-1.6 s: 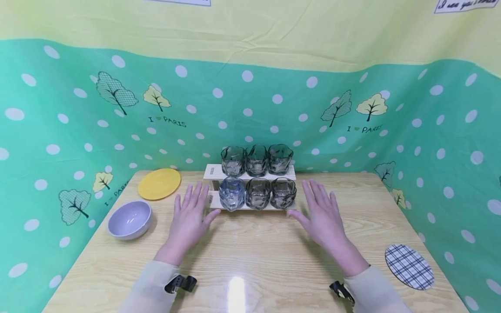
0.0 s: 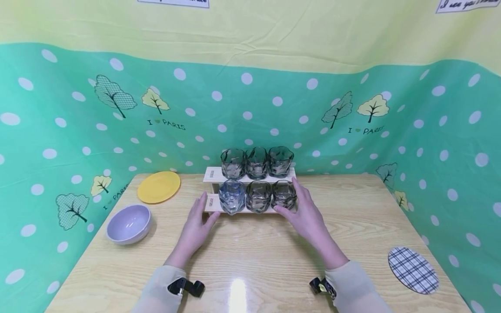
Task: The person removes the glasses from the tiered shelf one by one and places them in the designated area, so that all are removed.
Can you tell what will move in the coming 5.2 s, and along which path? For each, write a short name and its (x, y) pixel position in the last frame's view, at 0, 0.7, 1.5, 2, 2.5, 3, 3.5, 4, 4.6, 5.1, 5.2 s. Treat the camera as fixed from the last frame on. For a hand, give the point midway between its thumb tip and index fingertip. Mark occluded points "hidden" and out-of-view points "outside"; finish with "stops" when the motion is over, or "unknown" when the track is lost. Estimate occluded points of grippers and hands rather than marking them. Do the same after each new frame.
smoky gray glass tumbler: (283, 195) (284, 194) (286, 195) (289, 197) (290, 198) (293, 197) (307, 194) (323, 188) (325, 184) stops
right hand: (283, 192) (282, 193) (284, 193) (287, 196) (288, 197) (291, 197) (307, 192) (323, 186) (326, 179) stops

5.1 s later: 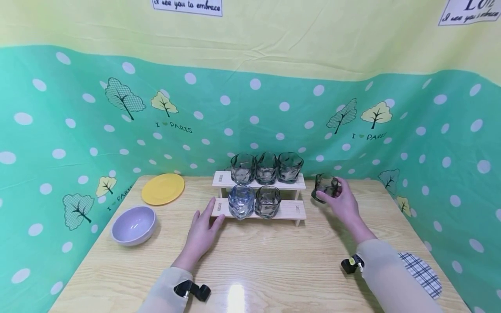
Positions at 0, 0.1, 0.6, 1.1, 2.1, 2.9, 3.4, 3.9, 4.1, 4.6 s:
right hand: (327, 184) (326, 185) (324, 187) (324, 187) (323, 189) (326, 185) (309, 187) (293, 187) (290, 187) (275, 195)

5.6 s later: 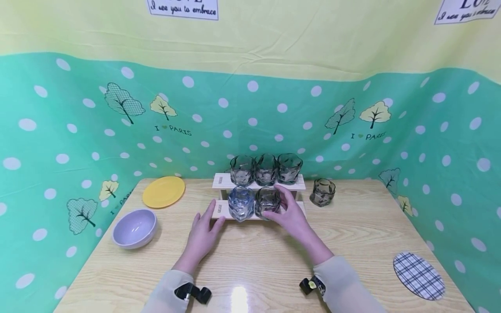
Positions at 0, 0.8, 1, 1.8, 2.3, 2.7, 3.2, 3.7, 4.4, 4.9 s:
smoky gray glass tumbler: (268, 203) (268, 203) (268, 203) (269, 203) (271, 204) (276, 206) (297, 206) (325, 201) (352, 196) (358, 193)
right hand: (266, 200) (266, 201) (266, 202) (267, 203) (269, 203) (274, 205) (295, 203) (325, 198) (352, 192) (361, 190)

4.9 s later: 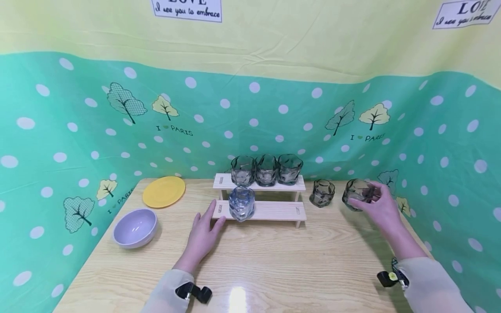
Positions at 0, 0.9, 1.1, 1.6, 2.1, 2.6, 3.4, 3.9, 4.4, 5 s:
smoky gray glass tumbler: (358, 194) (351, 196) (349, 196) stops
right hand: (360, 191) (353, 193) (351, 194) (347, 193) (347, 193) (349, 193) (349, 182) (331, 180) (307, 185) (279, 193)

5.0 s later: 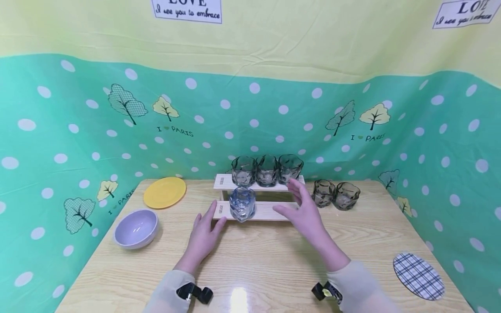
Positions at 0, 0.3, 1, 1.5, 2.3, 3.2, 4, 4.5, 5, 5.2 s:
blue glass tumbler: (243, 204) (243, 204) (243, 204) (243, 204) (242, 203) (243, 203) (245, 204) (250, 206) (264, 204) (273, 204)
right hand: (279, 193) (269, 195) (251, 202) (244, 204) (241, 202) (240, 202) (241, 203) (246, 203) (261, 203) (270, 203)

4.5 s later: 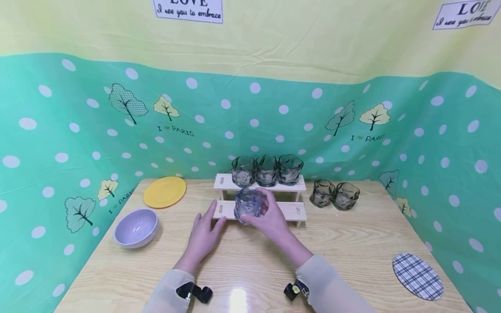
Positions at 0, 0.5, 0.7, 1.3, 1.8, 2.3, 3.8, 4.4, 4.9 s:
blue glass tumbler: (250, 205) (264, 204) (273, 204) (304, 206) (330, 201) (353, 197) (380, 199) (374, 201) (371, 199)
right hand: (246, 203) (261, 202) (270, 202) (303, 203) (331, 199) (356, 193) (385, 196) (379, 198) (374, 196)

